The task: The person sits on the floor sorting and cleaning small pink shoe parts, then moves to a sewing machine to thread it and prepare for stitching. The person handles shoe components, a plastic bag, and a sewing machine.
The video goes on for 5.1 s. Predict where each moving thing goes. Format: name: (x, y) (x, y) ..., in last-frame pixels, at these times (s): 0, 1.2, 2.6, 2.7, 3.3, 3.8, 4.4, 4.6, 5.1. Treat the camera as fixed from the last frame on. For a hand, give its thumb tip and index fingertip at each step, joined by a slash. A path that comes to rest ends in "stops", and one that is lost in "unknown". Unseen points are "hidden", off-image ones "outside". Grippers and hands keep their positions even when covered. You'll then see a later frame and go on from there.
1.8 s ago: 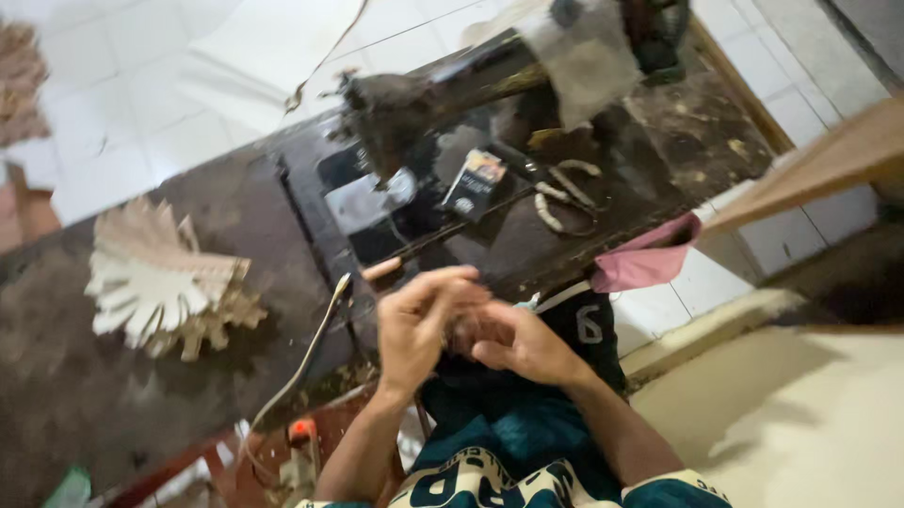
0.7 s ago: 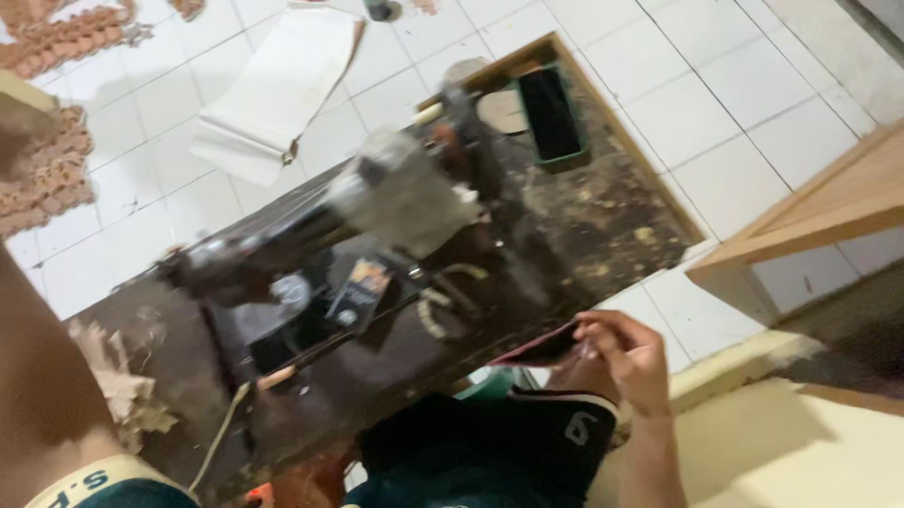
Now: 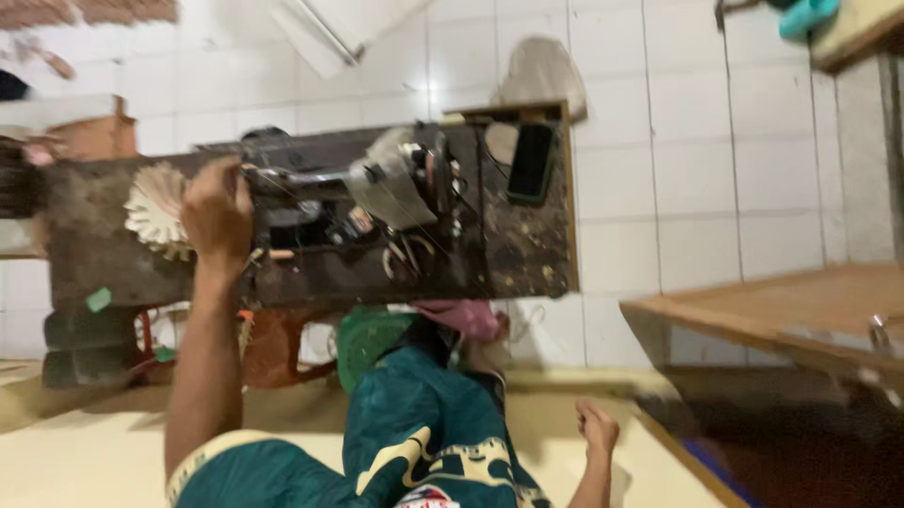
small white cigarette-like stub: hidden hidden (495, 320) (496, 317) (520, 299) (513, 294) (510, 295) (510, 296) hidden
left hand: (235, 176)/(236, 167) (518, 314)/(486, 296) (494, 312)/(489, 307) (497, 309)/(491, 305) (517, 292)/(512, 292) (510, 293)/(502, 286) (516, 297)/(497, 288) (514, 299)/(497, 288) (500, 301)/(486, 296)
right hand: (578, 393)/(577, 393) (587, 286)/(589, 287) (483, 302)/(483, 284) (488, 300)/(487, 284) (512, 293)/(510, 299) (508, 296)/(502, 287) (505, 298)/(504, 284) (502, 295)/(502, 286) (498, 285)/(499, 285)

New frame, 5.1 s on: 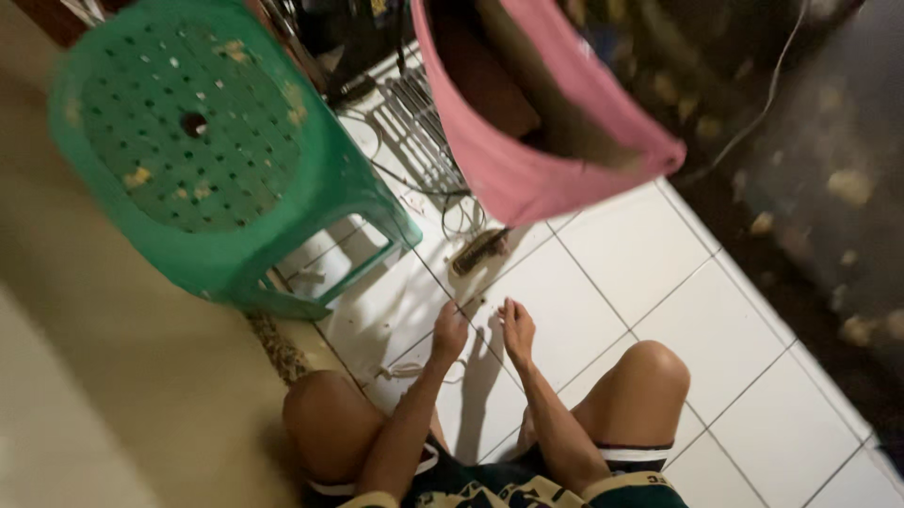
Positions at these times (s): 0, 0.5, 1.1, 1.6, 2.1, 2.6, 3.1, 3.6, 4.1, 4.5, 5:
left hand: (477, 293)/(467, 265) (385, 338)/(369, 309) unknown
right hand: (502, 270)/(497, 273) (461, 389)/(467, 400) unknown

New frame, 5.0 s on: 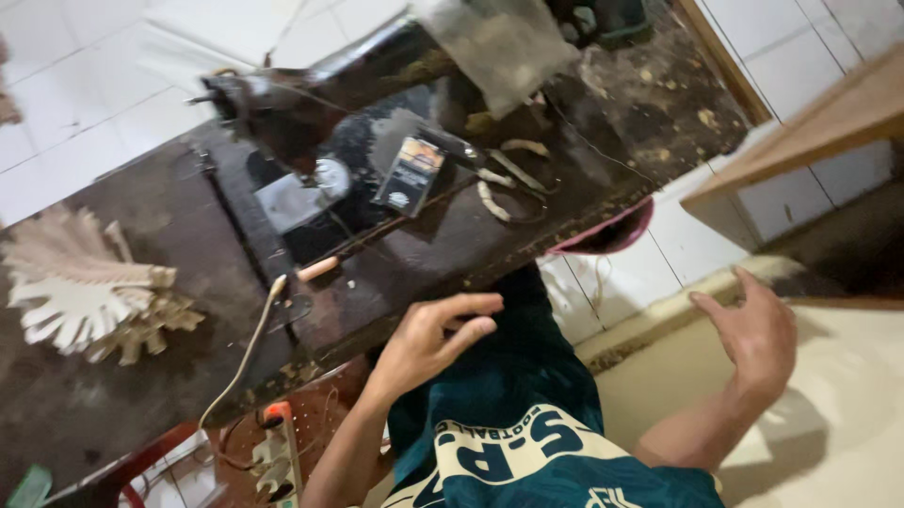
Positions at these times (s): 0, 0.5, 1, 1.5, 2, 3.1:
sewing machine needle thread: (342, 211) (344, 194) (346, 177) (351, 199) (347, 221) (348, 214)
left hand: (493, 321)/(500, 296) (352, 237)/(333, 216) (375, 248)/(355, 220) (372, 248)/(353, 222) (239, 155)/(237, 121) (231, 143)/(237, 139)
right hand: (690, 294)/(735, 264) (422, 238)/(424, 210) (349, 175)/(365, 167) (374, 190)/(369, 193) (365, 173)/(354, 177) (341, 189)/(340, 184)

